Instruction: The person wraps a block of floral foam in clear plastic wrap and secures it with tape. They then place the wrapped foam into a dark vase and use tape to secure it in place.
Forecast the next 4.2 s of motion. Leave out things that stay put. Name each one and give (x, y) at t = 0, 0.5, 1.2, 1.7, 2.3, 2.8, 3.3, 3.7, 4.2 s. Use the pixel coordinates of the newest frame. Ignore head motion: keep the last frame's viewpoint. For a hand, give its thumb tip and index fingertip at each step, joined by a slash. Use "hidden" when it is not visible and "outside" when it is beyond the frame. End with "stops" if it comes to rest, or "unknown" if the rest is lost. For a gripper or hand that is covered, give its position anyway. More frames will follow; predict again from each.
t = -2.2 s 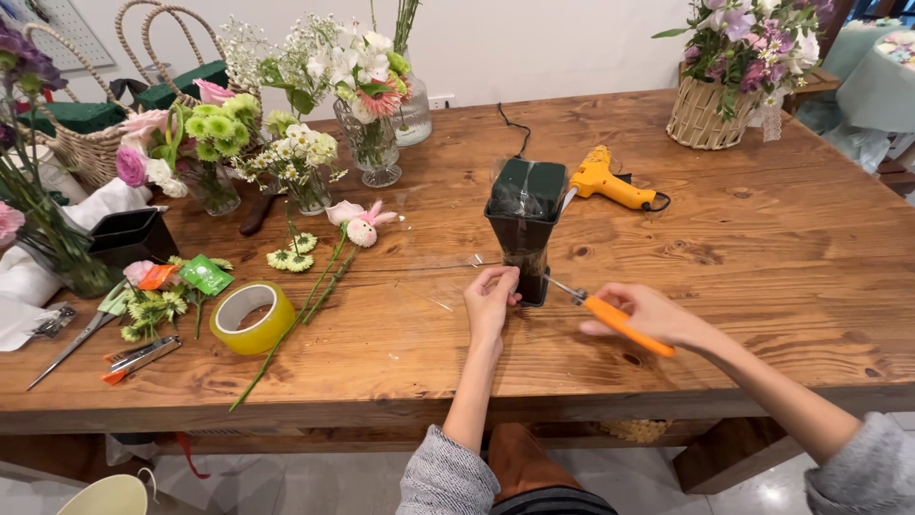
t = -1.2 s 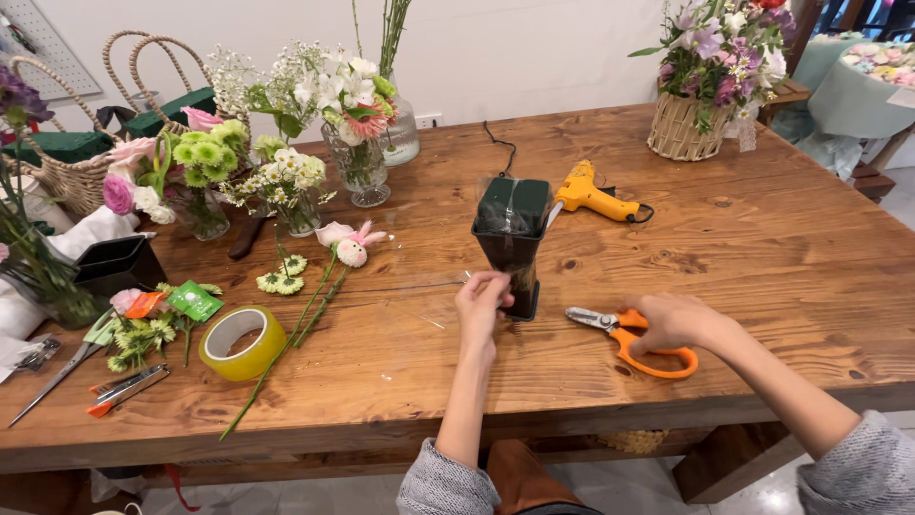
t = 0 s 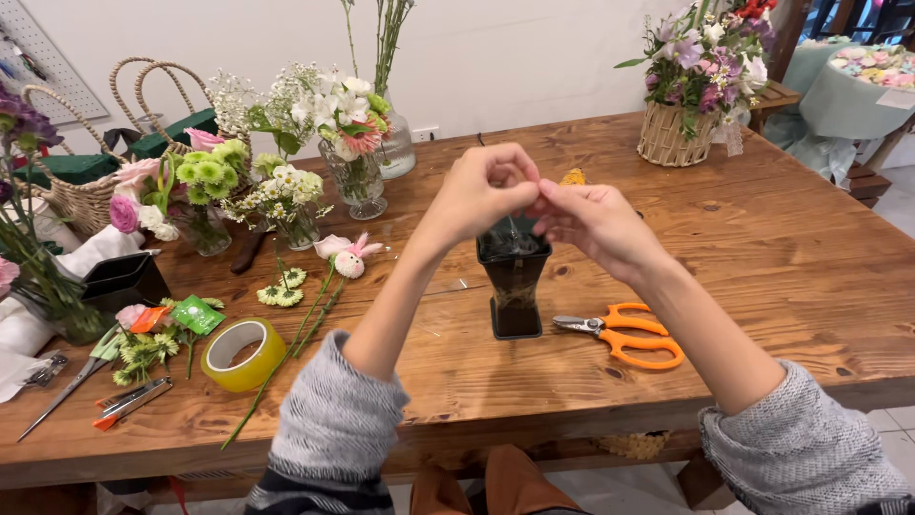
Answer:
small roll of clear tape: hidden hidden (550, 170) (551, 183) (536, 184) (539, 179) (496, 159) (501, 144) (483, 152)
left hand: (540, 195)/(540, 185) (543, 152)/(545, 168) (549, 170)/(574, 122) (551, 184)/(572, 146) (547, 181)/(559, 146) (552, 173)/(558, 141) (525, 153)/(517, 120) (524, 131)/(512, 107) (500, 135)/(491, 119)
right hand: (546, 185)/(530, 205) (551, 169)/(539, 176) (573, 265)/(573, 273) (528, 269)/(543, 264) (561, 213)/(551, 196) (545, 202)/(540, 192) (538, 212)/(530, 207) (533, 206)/(527, 197) (521, 192)/(517, 191)

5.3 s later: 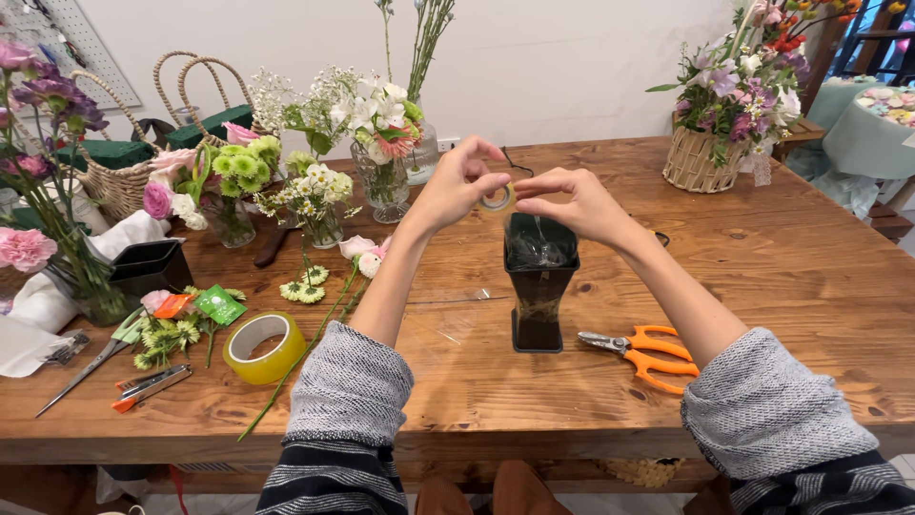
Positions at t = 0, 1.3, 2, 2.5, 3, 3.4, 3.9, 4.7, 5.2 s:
black vase with wrapped floral foam: (540, 279) (545, 287) (562, 268) (562, 269) (563, 269) (564, 268) (567, 268) (568, 292) (567, 288)
small roll of clear tape: (496, 196) (502, 299) (539, 313) (547, 306) (548, 309) (530, 323) (540, 315) (514, 297) (518, 312)
left hand: (506, 182)/(505, 160) (515, 283)/(514, 265) (546, 319)/(558, 309) (554, 315)/(534, 299) (557, 317)/(538, 299) (544, 319)/(531, 314) (547, 326)/(533, 314) (543, 317)/(523, 286) (550, 317)/(537, 311)
right hand: (519, 207)/(512, 192) (532, 268)/(511, 235) (533, 272)/(620, 214) (537, 272)/(616, 204) (543, 288)/(610, 213) (543, 294)/(577, 228) (551, 304)/(566, 270) (574, 331)/(559, 285) (532, 341)/(610, 276)

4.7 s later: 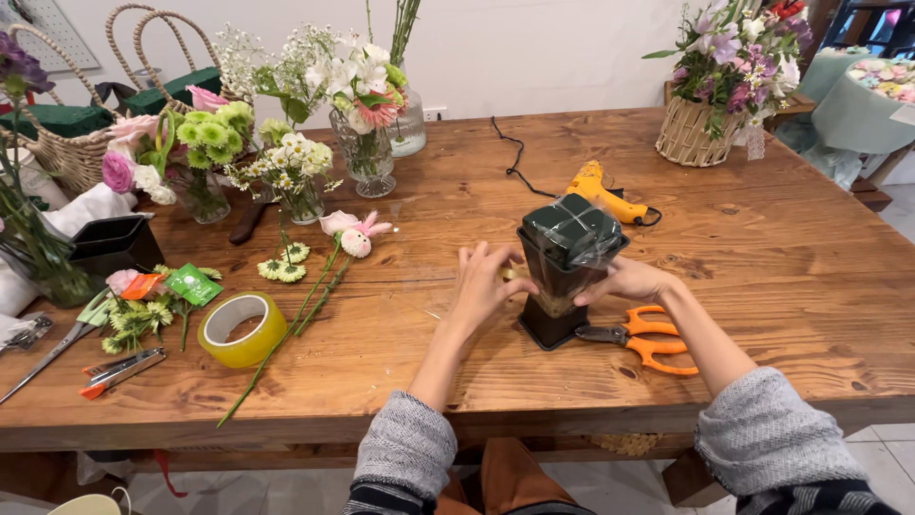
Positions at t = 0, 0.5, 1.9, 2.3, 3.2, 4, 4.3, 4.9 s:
small roll of clear tape: (510, 273) (514, 288) (495, 272) (520, 299) hidden (490, 282) (507, 266) (503, 271)
left hand: (541, 294)/(520, 262) (548, 294)/(533, 288) (523, 280)/(511, 271) (523, 311)/(524, 291) (543, 285)/(538, 276) (515, 295)/(506, 277) (534, 272)/(522, 263) (535, 276)/(526, 267)
right hand: (571, 308)/(556, 261) (530, 318)/(610, 252) (534, 294)/(585, 253) (580, 302)/(573, 252) (574, 308)/(595, 228) (598, 297)/(588, 250) (597, 296)/(584, 250) (547, 300)/(580, 263)

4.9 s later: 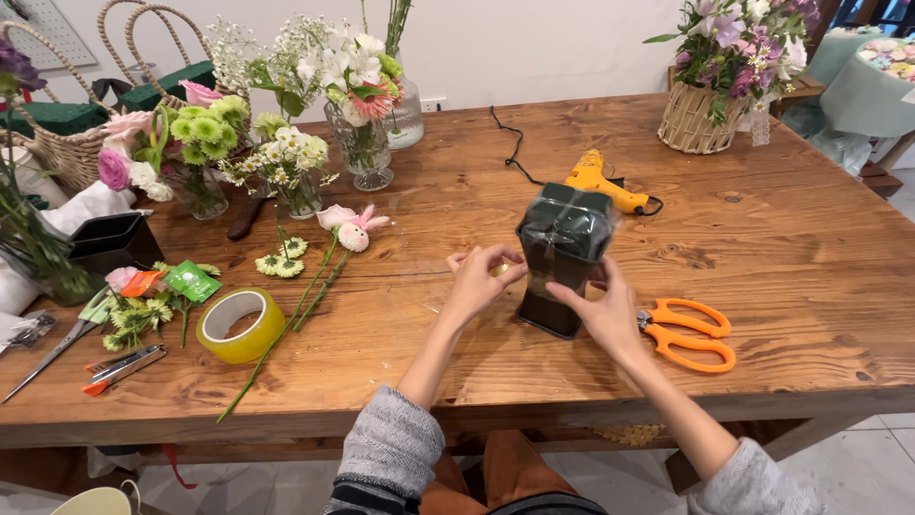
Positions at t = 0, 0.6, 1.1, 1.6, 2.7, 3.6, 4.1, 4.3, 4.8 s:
orange-handled scissors: (669, 330) (669, 330) (669, 330) (669, 330) (669, 330) (660, 340) (562, 381) (546, 367) (539, 361)
small roll of clear tape: (499, 267) (518, 292) (502, 294) (513, 279) (509, 282) (474, 279) (477, 290) (477, 295) (403, 305)
left hand: (532, 272)/(523, 263) (554, 296)/(529, 271) (519, 304)/(514, 273) (550, 285)/(531, 267) (540, 290)/(516, 267) (503, 280)/(495, 270) (502, 289)/(493, 285) (504, 293)/(495, 292) (409, 283)/(408, 274)
right hand: (544, 296)/(577, 258) (558, 316)/(582, 229) (562, 314)/(559, 258) (578, 299)/(570, 248) (553, 292)/(557, 239) (673, 363)/(661, 311) (556, 342)/(541, 383) (540, 316)/(518, 366) (515, 376)/(529, 353)

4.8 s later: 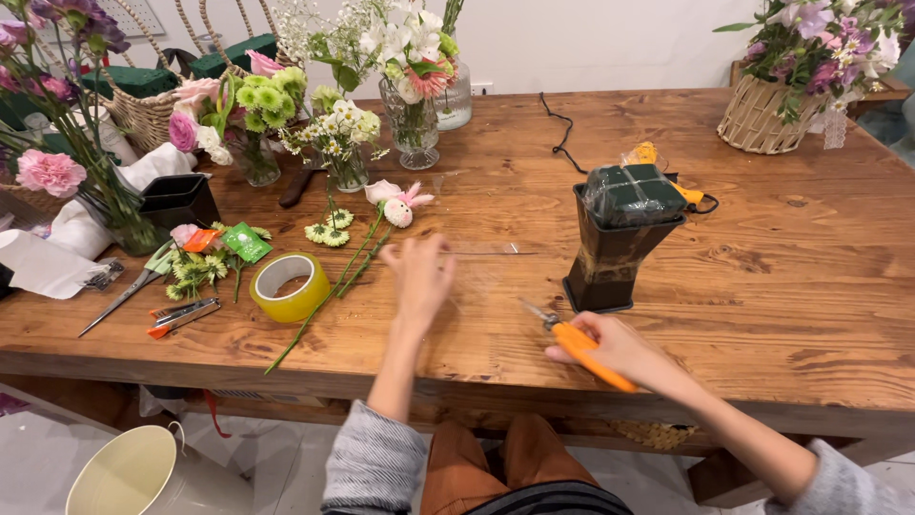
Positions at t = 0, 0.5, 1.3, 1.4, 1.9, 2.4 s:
black vase with wrapped floral foam: (619, 236) (619, 236) (602, 217) (602, 218) (594, 233) (592, 226)
orange-handled scissors: (579, 348) (541, 326) stops
small roll of clear tape: (445, 281) (382, 284) stops
left hand: (452, 261)/(451, 251) (610, 293)/(567, 248) (632, 266)/(568, 194) (630, 266)/(560, 194) (578, 266)/(572, 228) (596, 271)/(572, 194)
right hand: (552, 361)/(567, 340) (569, 336)/(565, 308) (594, 287)/(630, 231) (589, 294)/(628, 237) (582, 284)/(627, 217) (559, 270)/(586, 239)

